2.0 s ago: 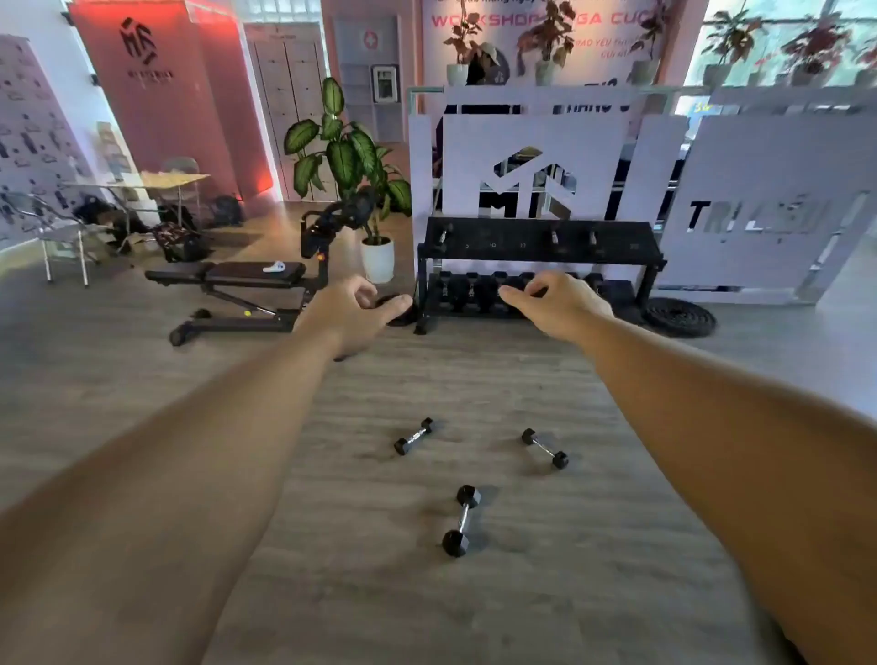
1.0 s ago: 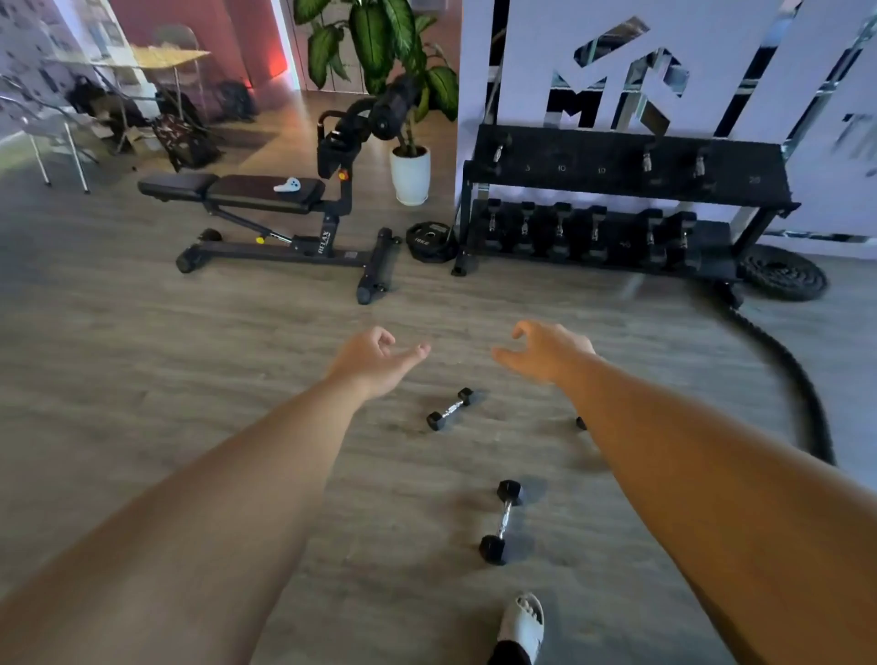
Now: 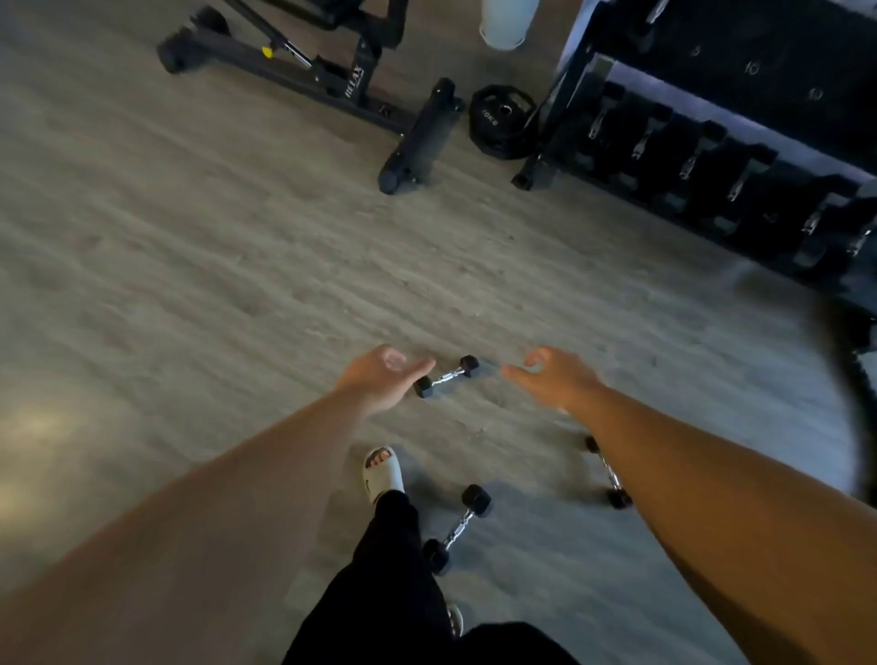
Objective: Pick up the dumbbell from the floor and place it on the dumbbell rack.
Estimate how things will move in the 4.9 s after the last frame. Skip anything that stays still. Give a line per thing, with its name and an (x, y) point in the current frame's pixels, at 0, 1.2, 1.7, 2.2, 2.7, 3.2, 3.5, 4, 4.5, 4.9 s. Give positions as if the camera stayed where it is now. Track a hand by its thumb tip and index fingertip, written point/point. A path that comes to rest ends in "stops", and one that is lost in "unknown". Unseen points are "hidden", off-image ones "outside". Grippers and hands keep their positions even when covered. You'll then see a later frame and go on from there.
small black hex dumbbell: (447, 377) (446, 373) (442, 346) (532, 127) outside outside outside (712, 13) (705, 32) (701, 36)
left hand: (437, 355)/(408, 364) (431, 362)/(416, 379) (427, 336)/(415, 338) (526, 97)/(502, 87) outside outside outside outside (719, 12)/(728, 3) (712, 14)/(725, 5)
right hand: (498, 366)/(523, 367) (448, 352)/(465, 355) (458, 332)/(466, 337) (551, 146)/(553, 164) outside/(641, 35) outside/(692, 19) outside/(718, 21) (712, 29)/(702, 61) (687, 44)/(702, 63) (680, 53)/(699, 68)

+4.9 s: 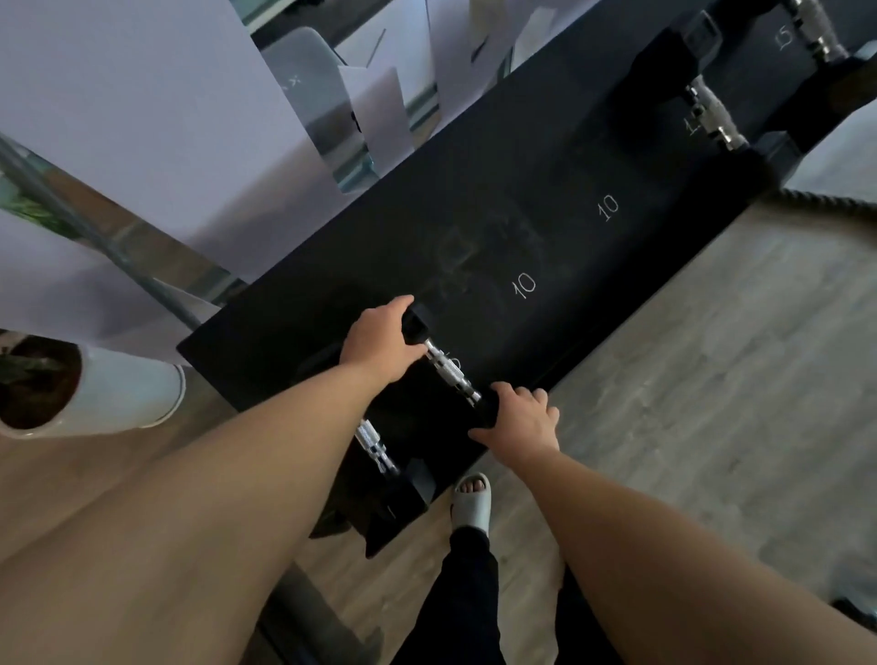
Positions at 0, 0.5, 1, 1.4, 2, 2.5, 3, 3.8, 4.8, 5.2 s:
medium black hex dumbbell: (374, 446) (374, 446) (365, 436) (397, 415) (578, 261) (646, 189) (636, 197) stops
left hand: (425, 346)/(406, 296) (370, 397)/(350, 338) (352, 400)/(353, 340) (379, 376)/(372, 307) (563, 222)/(556, 149) (629, 162)/(621, 100) (607, 170)/(603, 115) (673, 121)/(645, 110) outside outside
right hand: (471, 428)/(497, 381) (426, 453)/(459, 445) (389, 465)/(431, 452) (431, 443)/(470, 428) (596, 300)/(631, 295) (662, 230)/(691, 226) (653, 244)/(684, 227) (785, 166)/(785, 188) unknown

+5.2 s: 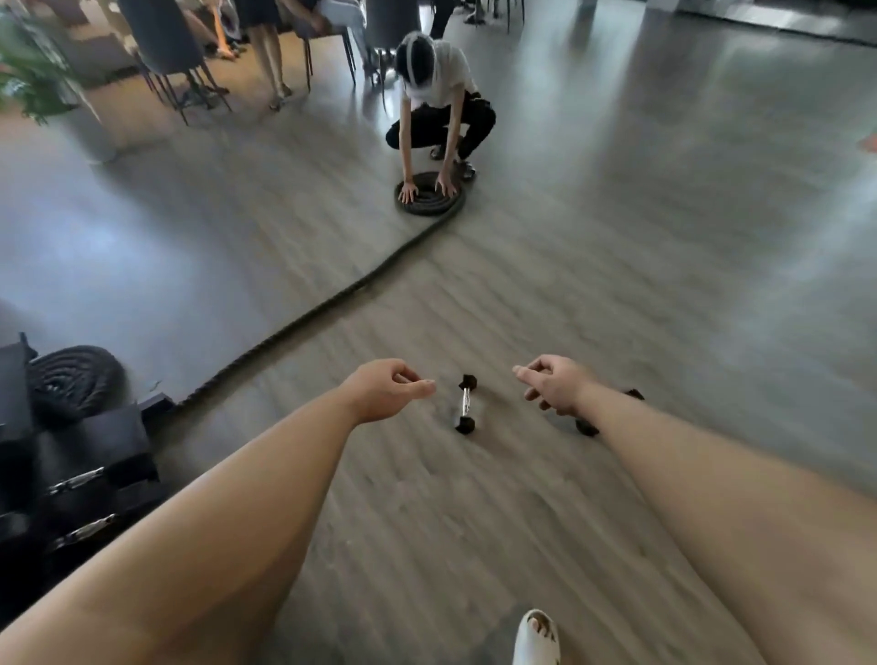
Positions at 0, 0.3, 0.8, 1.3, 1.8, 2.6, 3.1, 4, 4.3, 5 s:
small black hex dumbbell: (466, 403) (466, 403) (466, 403) (466, 403) (465, 401) (403, 400) (251, 494) outside outside outside
left hand: (439, 380)/(423, 385) (444, 348)/(429, 358) (428, 319)/(420, 332) (431, 361)/(432, 374) (457, 407)/(454, 426) (385, 406)/(370, 425) (206, 514)/(143, 562) outside outside outside
right hand: (516, 365)/(527, 378) (508, 329)/(519, 341) (461, 302)/(471, 310) (455, 340)/(462, 341) (455, 388)/(458, 380) (408, 386)/(414, 380) (281, 472)/(292, 457) outside outside outside

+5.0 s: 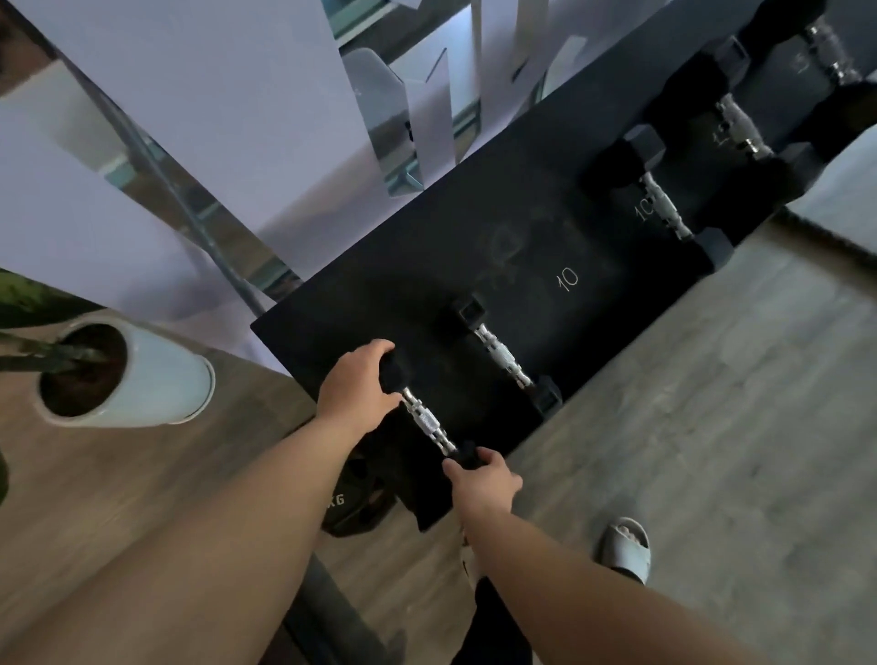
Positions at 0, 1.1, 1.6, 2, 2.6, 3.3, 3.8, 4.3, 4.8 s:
left hand: (403, 398)/(389, 347) (410, 401)/(385, 353) (707, 278)/(660, 295) outside unknown
right hand: (449, 459)/(479, 447) (453, 470)/(479, 421) outside/(834, 352) outside unknown

